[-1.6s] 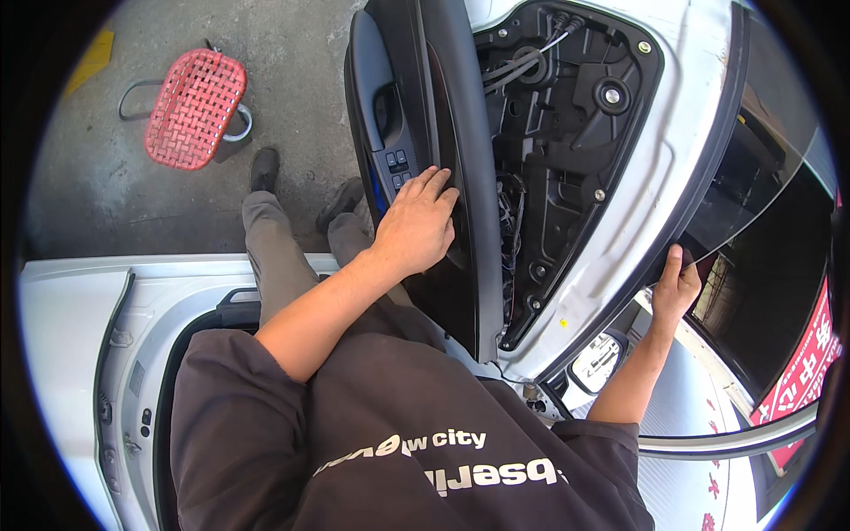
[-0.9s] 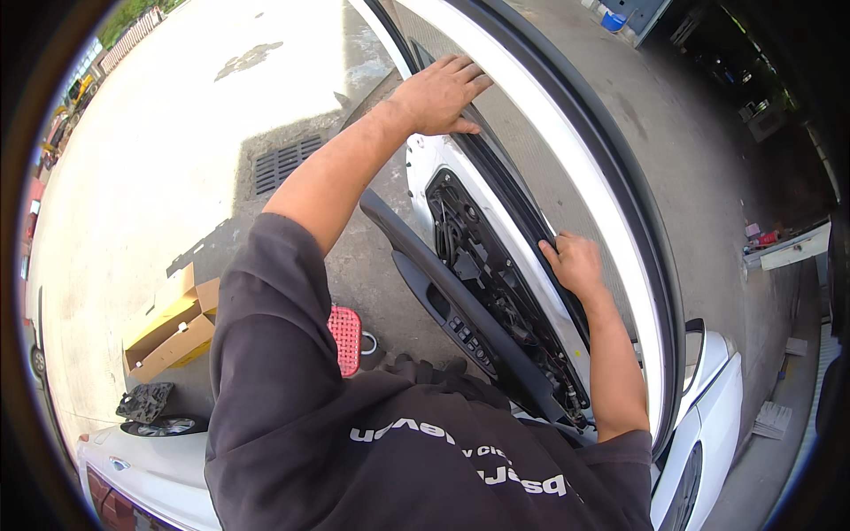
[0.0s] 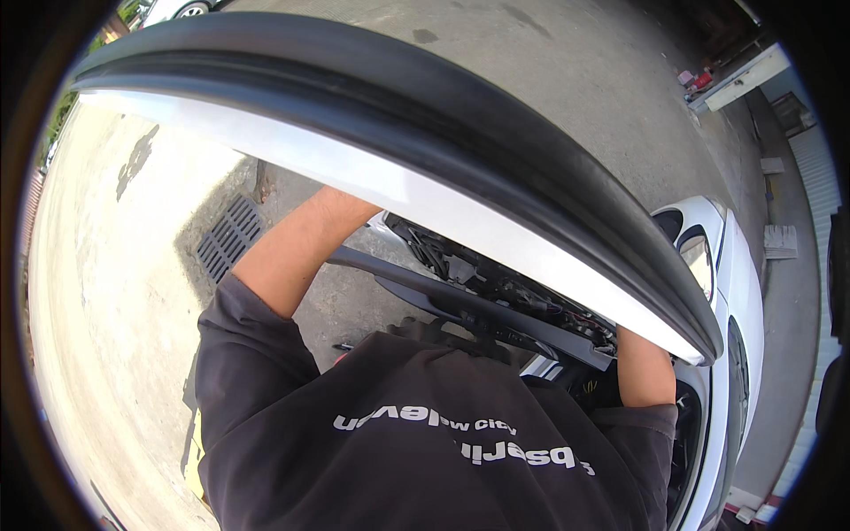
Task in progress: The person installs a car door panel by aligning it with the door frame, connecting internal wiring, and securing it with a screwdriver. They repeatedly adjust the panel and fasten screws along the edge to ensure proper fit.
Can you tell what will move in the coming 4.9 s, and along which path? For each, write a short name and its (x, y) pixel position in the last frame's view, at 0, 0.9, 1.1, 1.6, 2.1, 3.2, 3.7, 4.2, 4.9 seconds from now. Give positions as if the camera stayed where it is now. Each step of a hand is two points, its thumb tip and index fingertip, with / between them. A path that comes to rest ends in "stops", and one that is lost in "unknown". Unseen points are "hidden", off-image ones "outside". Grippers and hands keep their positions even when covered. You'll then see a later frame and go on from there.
black door trim panel: (471, 308) (471, 308) (471, 308) (471, 308) (471, 308) (489, 320) (484, 313) stops
left hand: (454, 179)/(437, 157) (498, 219)/(479, 204) (501, 217)/(483, 200) (477, 197)/(465, 179) (483, 194)/(473, 175) (481, 203)/(473, 189) (487, 216)/(477, 206) (452, 197)/(446, 179) (469, 179)/(463, 160)
right hand: (551, 253)/(563, 249) (534, 267)/(532, 247) (534, 252)/(540, 238) (533, 238)/(546, 234) (479, 394)/(477, 395) (564, 339)/(563, 340) (540, 250)/(562, 243) (496, 219)/(500, 198) (498, 402)/(490, 403)

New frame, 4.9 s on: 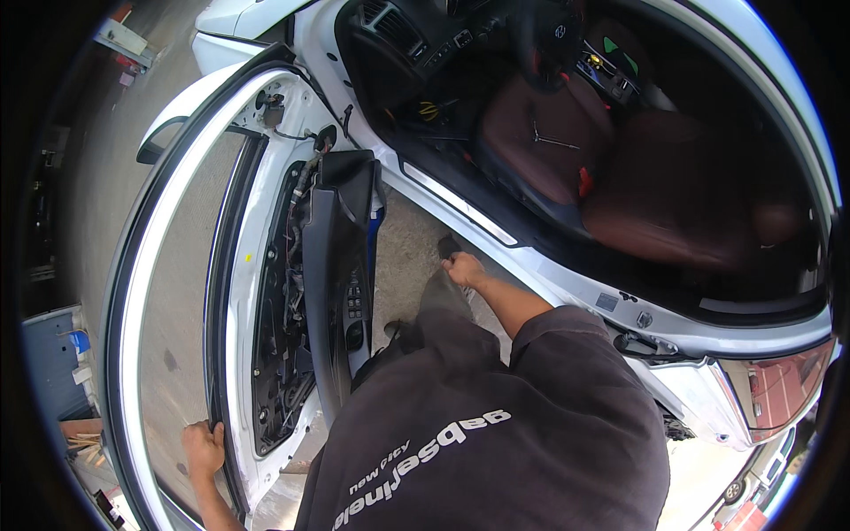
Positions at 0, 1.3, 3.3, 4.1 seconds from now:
screwdriver with red and black handle: hidden hidden (380, 418) (347, 416)
tinted car window glass: hidden hidden (202, 457) (179, 443)
left hand: (218, 425)/(210, 435) (220, 448)/(213, 462) (196, 401)/(187, 413) (167, 419)/(158, 429)
right hand: (442, 262)/(449, 264) (461, 175)/(462, 165) (363, 416)/(365, 412) (336, 417)/(338, 406)

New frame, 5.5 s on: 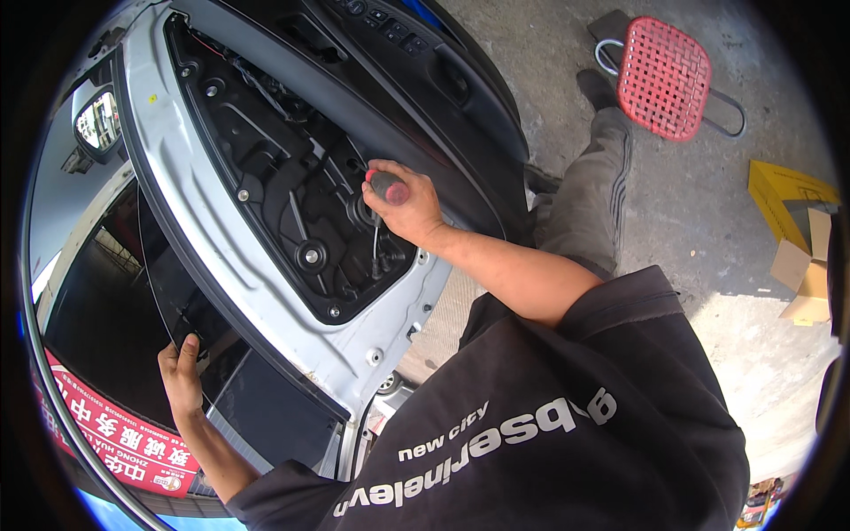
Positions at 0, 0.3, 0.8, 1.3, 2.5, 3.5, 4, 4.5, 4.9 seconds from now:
screwdriver with red and black handle: (382, 185) (378, 191) (380, 186) (380, 192) (443, 173) (519, 147) outside (689, 61) outside
tinted car window glass: (219, 342) (219, 341) (215, 335) (215, 336) (226, 339) (272, 394) (264, 369) (222, 343) (230, 357)
left hand: (189, 331)/(191, 355) (191, 331)/(195, 352) (191, 325)/(195, 351) (191, 320)/(194, 346) (206, 303)/(211, 330) (226, 338)/(232, 314) (233, 330)/(234, 315) (233, 336)/(231, 329) (247, 349)/(240, 343)
right hand: (363, 188)/(372, 166) (359, 195)/(369, 171) (361, 189)/(372, 168) (361, 194)/(370, 169) (421, 180)/(424, 161) (495, 144)/(495, 137) (466, 13)/(464, 6) (659, 63)/(657, 59) outside

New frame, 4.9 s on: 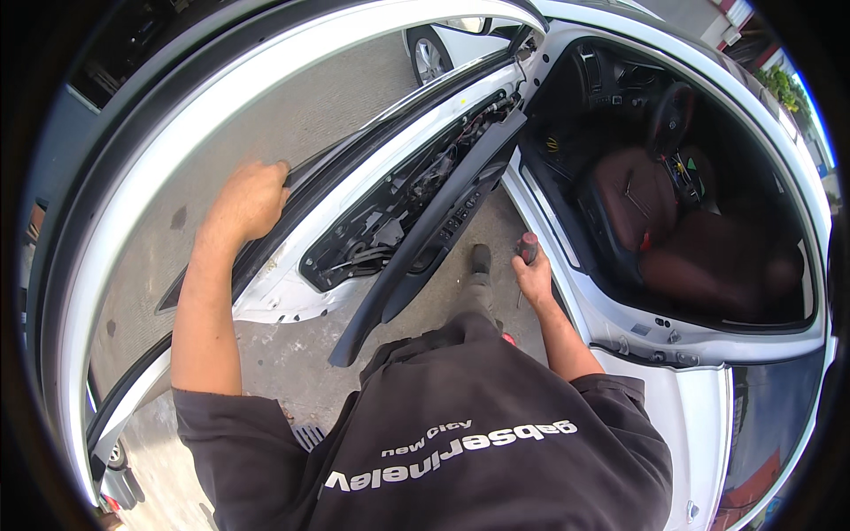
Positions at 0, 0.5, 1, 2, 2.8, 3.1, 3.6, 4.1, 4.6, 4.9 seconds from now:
black door trim panel: (436, 228) (436, 228) (436, 228) (455, 223) (492, 203) (500, 199) (491, 201) (484, 220) (485, 210) (479, 212)
screwdriver with red and black handle: (527, 248) (542, 131) (546, 147) (479, 168) (518, 153) (517, 148) (515, 138) (545, 188) (525, 142) (481, 142)
tinted car window glass: (286, 183) hidden hidden hidden (333, 166) stops
left hand: (281, 194)/(275, 180) (268, 229)/(259, 222) (292, 211)/(280, 204) (428, 275)/(407, 276) (449, 268)/(426, 272) (478, 259)/(454, 268) (472, 249)/(448, 259) (490, 246)/(466, 251) (485, 237)/(464, 244) (476, 235)/(454, 241)
right hand: (515, 256)/(522, 244) (532, 133)/(534, 130) (536, 134)/(534, 149) (479, 176)/(479, 168) (515, 156)/(512, 154) (514, 152)/(512, 146) (513, 138)/(514, 136) (519, 129)/(518, 134) (539, 129)/(535, 135) (481, 150)/(482, 135)

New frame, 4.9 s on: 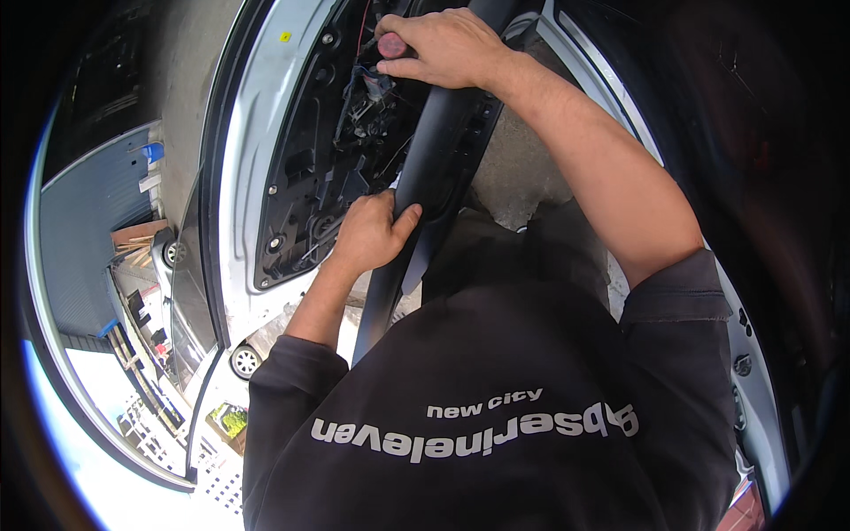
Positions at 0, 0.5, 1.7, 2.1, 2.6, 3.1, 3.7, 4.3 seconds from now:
screwdriver with red and black handle: (389, 46) (405, 35) (413, 33) (408, 33) (404, 32) (403, 30) (407, 38) (398, 54)
tinted car window glass: (193, 272) (195, 263) (183, 255) (182, 232) stops
left hand: (417, 209)/(391, 221) (207, 197)/(182, 186) (189, 219)/(179, 225) (174, 239)/(168, 242) (168, 245)/(166, 247) (169, 251)/(160, 259) stops
right hand: (388, 64)/(391, 31) (408, 55)/(411, 38) (423, 53)/(418, 37) (416, 55)/(410, 38) (404, 52)/(412, 42) (382, 48)/(402, 25) (400, 54)/(405, 33) (407, 65)/(394, 53)

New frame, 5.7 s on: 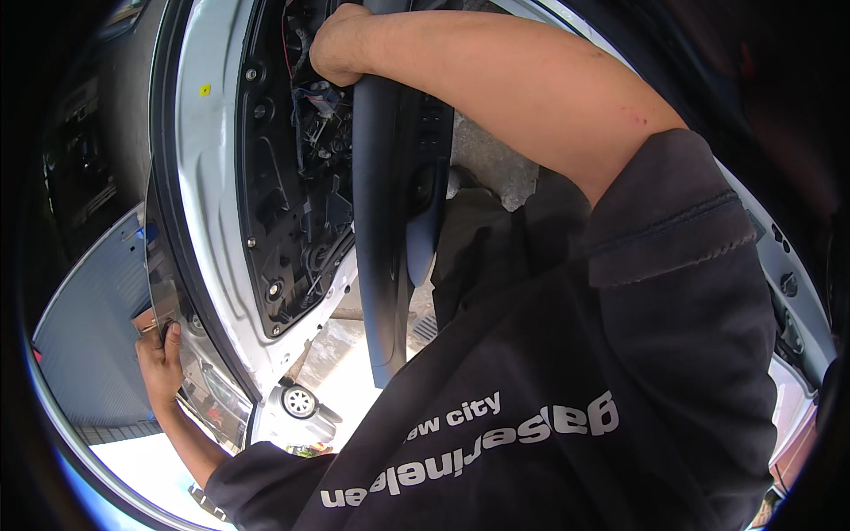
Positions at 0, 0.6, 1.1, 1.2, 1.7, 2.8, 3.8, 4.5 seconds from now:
black door trim panel: (396, 173) (402, 150) (402, 144) (404, 163) (407, 194) (410, 180) (417, 172) (391, 160)
tinted car window glass: (179, 319) (186, 316) (194, 311) (189, 294) (210, 326) (203, 365) stops
left hand: (174, 321)/(168, 340) (177, 319)/(169, 342) (187, 307)/(181, 334) (192, 310)/(189, 329) (202, 407)/(212, 393) (327, 341)/(297, 329) (422, 241)/(409, 241) (372, 212)/(362, 216)
right hand: (349, 66)/(342, 65) (367, 73)/(372, 64) (375, 71)/(380, 59) (379, 66)/(383, 49) (383, 51)/(386, 31) (372, 55)/(381, 32) (352, 82)/(351, 62) (315, 100)/(327, 82)

